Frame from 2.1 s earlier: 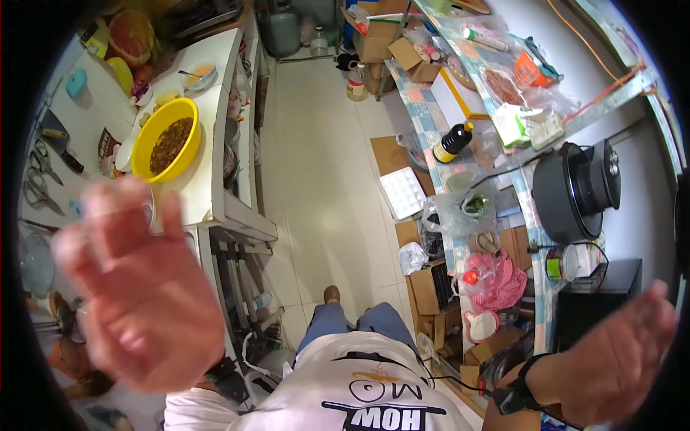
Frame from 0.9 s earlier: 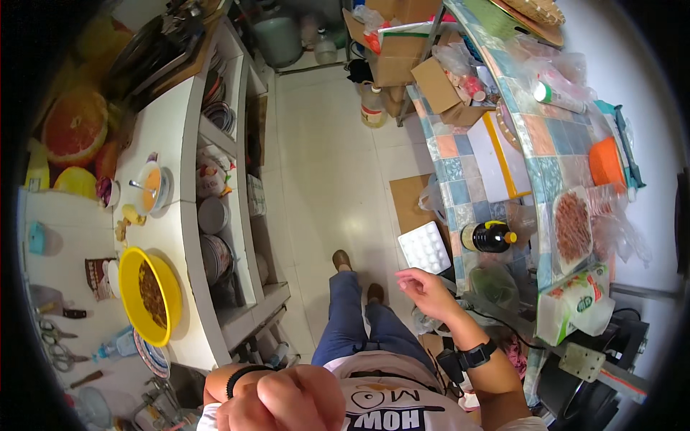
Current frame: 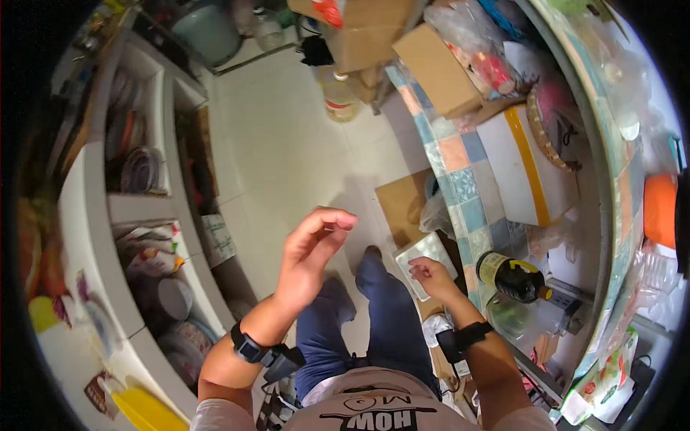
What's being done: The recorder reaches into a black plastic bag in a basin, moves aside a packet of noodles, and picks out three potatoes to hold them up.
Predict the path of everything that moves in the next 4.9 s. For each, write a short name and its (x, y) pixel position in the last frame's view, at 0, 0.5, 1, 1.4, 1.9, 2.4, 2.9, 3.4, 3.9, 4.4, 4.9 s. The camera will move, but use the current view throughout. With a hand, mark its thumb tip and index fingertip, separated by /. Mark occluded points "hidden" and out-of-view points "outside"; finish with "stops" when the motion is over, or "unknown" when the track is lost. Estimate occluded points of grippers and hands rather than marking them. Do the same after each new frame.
black plastic bag: (431, 187) (431, 187) (431, 187) (431, 187) (440, 179) (436, 188) (422, 201) (429, 204) (419, 201) (418, 197) (405, 195)
crumpled translucent plastic bag: (436, 214) (436, 214) (459, 232) (452, 235) (450, 233) (447, 231) (447, 231) (447, 231) (447, 231) (424, 222) (412, 227)
left hand: (342, 241)/(353, 230) (382, 229)/(385, 221) (365, 220)/(370, 213) (356, 216)/(360, 212) (330, 223)/(333, 217) (350, 215)/(354, 211) (408, 223)/(405, 222) (412, 220)/(413, 213) (412, 243)/(412, 231) (392, 198)/(392, 188) (354, 196)/(356, 184)
right hand: (415, 272)/(412, 265) (416, 237)/(432, 221) (457, 257)/(466, 248) (437, 226)/(440, 214) (439, 172)/(449, 161) (443, 212)/(449, 212) (425, 228)/(429, 229) (416, 237)/(414, 229) (451, 208)/(454, 202) (433, 226)/(443, 215) (415, 232)/(419, 213)

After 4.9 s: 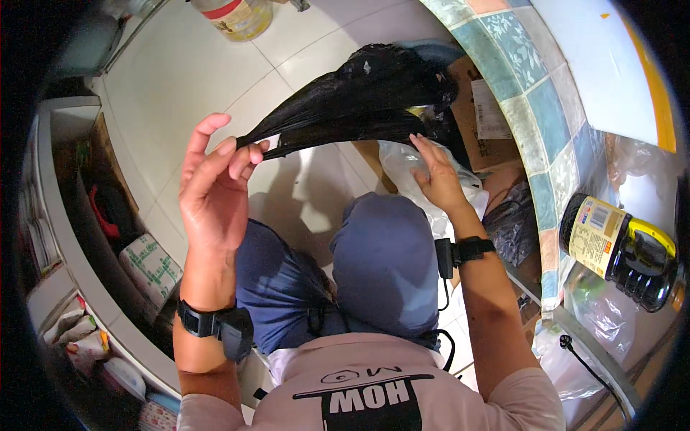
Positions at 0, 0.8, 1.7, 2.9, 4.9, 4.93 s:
black plastic bag: (372, 95) (311, 103) (319, 95) (345, 118) stops
clear knotted bag of potatoes: (420, 111) (416, 106) (420, 102) (403, 115) (417, 128) (417, 128)
left hand: (225, 147)/(232, 114) (266, 178)/(239, 106) (267, 160)/(263, 125) (257, 151)/(252, 122) (277, 179)/(255, 122) (280, 181)/(259, 121)
right hand: (419, 169)/(418, 135) (426, 120)/(437, 96) (451, 92)/(450, 93) (419, 122)/(422, 115) (440, 123)/(445, 103) (441, 122)/(450, 102)

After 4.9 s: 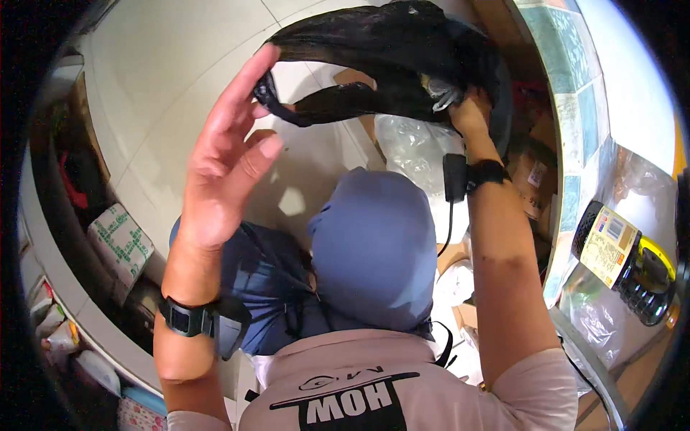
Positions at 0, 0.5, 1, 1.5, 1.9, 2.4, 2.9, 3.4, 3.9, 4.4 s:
black plastic bag: (399, 57) (389, 68) (392, 80) (382, 64) (380, 65) (372, 62) (387, 66) (403, 76) (406, 88) (402, 88)
cardboard noodle box with green print: (532, 175) (532, 175) (532, 175) (532, 175) (532, 175) (532, 175) (505, 169) (507, 193) stops
left hand: (284, 139)/(264, 58) (284, 134)/(269, 47) (258, 124)/(246, 66) (246, 135)/(234, 83) (240, 140)/(230, 90) (235, 135)/(228, 87) (240, 144)/(236, 90) (253, 147)/(243, 84) (254, 154)/(238, 89) (230, 155)/(226, 68)
right hand: (453, 101)/(464, 82) (487, 120)/(496, 108) (519, 120)/(531, 105) (508, 90)/(516, 76) (515, 96)/(524, 83) (519, 106)/(529, 96) (527, 150)/(539, 144) (526, 192)/(535, 196) (530, 216)/(534, 220) (510, 180)/(511, 179)

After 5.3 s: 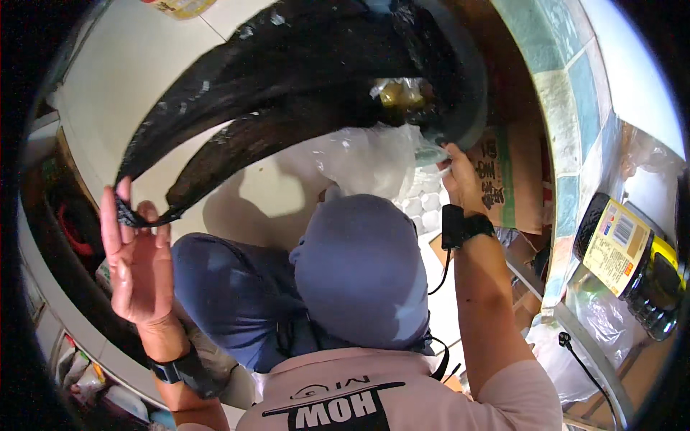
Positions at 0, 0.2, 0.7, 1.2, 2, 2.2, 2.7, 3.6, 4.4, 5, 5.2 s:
black plastic bag: (307, 78) (270, 77) (269, 78) (268, 90) (266, 87) (265, 85) (241, 103) (285, 59) stops
blue plastic basin: (442, 75) (426, 68) (380, 50) stops
red instant noodle packet: (476, 64) (476, 64) (476, 64) (476, 64) (454, 53) (459, 56) (392, 145) (396, 199) (439, 210) (435, 192) (469, 210)
cardboard noodle box with green print: (509, 178) (509, 178) (509, 178) (509, 178) (509, 178) (509, 178) (509, 178) (509, 178) (494, 196) (497, 203) (517, 230)
left hand: (117, 269)/(110, 188) (87, 294)/(78, 201) (89, 268)/(79, 211) (95, 277)/(83, 230) (92, 275)/(80, 222) (95, 278)/(82, 226) (105, 237)/(105, 185) (346, 163)/(353, 144) (427, 198)/(423, 167) (435, 206)/(431, 173) (471, 238)/(469, 194)
right hand: (445, 144)/(443, 143) (428, 132)/(434, 125) (493, 92)/(486, 81) (475, 61)/(478, 55) (476, 67)/(486, 56) (482, 67)/(496, 52) (442, 154)/(461, 111) (475, 222)/(498, 200) (500, 248)/(504, 243) (491, 246)/(506, 233) (501, 260)/(487, 222)

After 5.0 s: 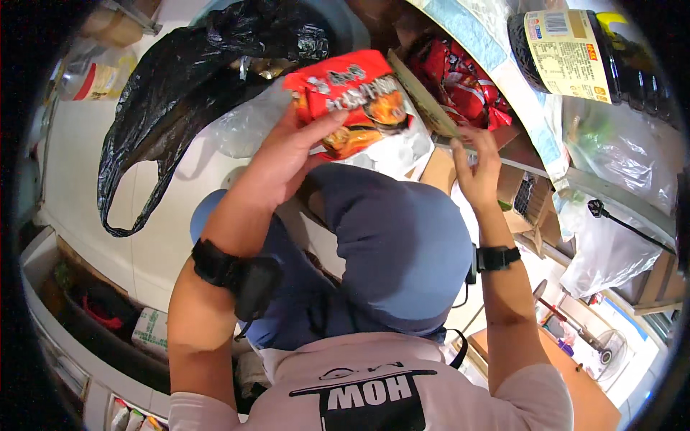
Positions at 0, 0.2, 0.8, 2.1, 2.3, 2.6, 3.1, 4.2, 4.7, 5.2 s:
black plastic bag: (194, 73) (194, 73) (194, 73) (185, 87) (178, 73) (172, 85) (171, 84) (171, 84) (171, 84) (209, 84)
red instant noodle packet: (348, 103) (399, 107) (456, 79) stops
clear knotted bag of potatoes: (259, 68) (259, 68) (259, 68) (257, 62) (261, 59) (269, 63) (280, 61) (281, 62) (271, 60) (266, 91)
cardboard noodle box with green print: (442, 99) (463, 103) (428, 93) stops
left hand: (347, 112)/(342, 93) (399, 121)/(389, 93) (295, 140)/(301, 111) (164, 140)/(142, 87) (167, 135)/(134, 82) (146, 171)/(99, 131) (115, 251)/(68, 247) (208, 156)/(206, 130) (216, 146)/(218, 123) (250, 108)/(256, 96)
right hand: (461, 143)/(469, 123) (460, 136)/(430, 113) (505, 137)/(490, 128) (290, 52)/(284, 51) (288, 37)/(276, 35) (282, 43)/(273, 43) (276, 44)/(277, 45) (284, 43)/(283, 44) (297, 44)/(280, 45) (296, 104)/(276, 107)

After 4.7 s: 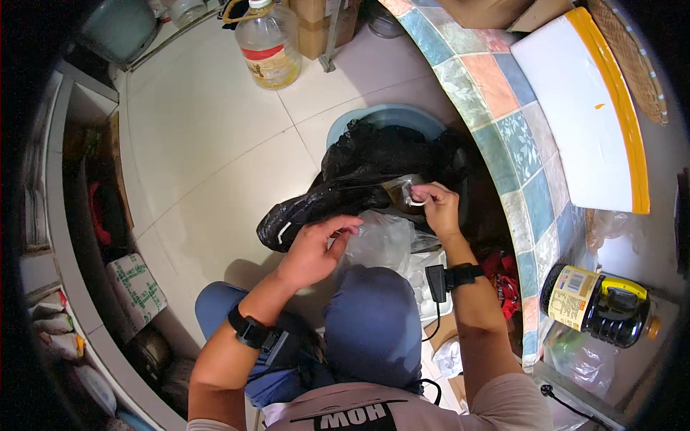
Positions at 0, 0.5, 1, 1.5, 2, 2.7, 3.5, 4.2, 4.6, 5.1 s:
clear knotted bag of potatoes: (403, 193) (392, 217) (391, 219) (382, 224) (391, 211) stops
left hand: (347, 235)/(360, 222) (373, 219)/(379, 212) (389, 223)/(388, 230) (381, 219)/(384, 224) (393, 195)/(394, 198) (384, 211)/(386, 211) (387, 204)/(386, 202) stops
right hand: (425, 194)/(416, 188) (402, 241)/(391, 234) (399, 246)/(387, 238) (395, 215)/(390, 210) (401, 209)/(393, 203) (404, 211)/(402, 202) (400, 203)/(399, 200) (396, 201)/(397, 201) (397, 197)/(394, 194) (392, 202)/(394, 202)

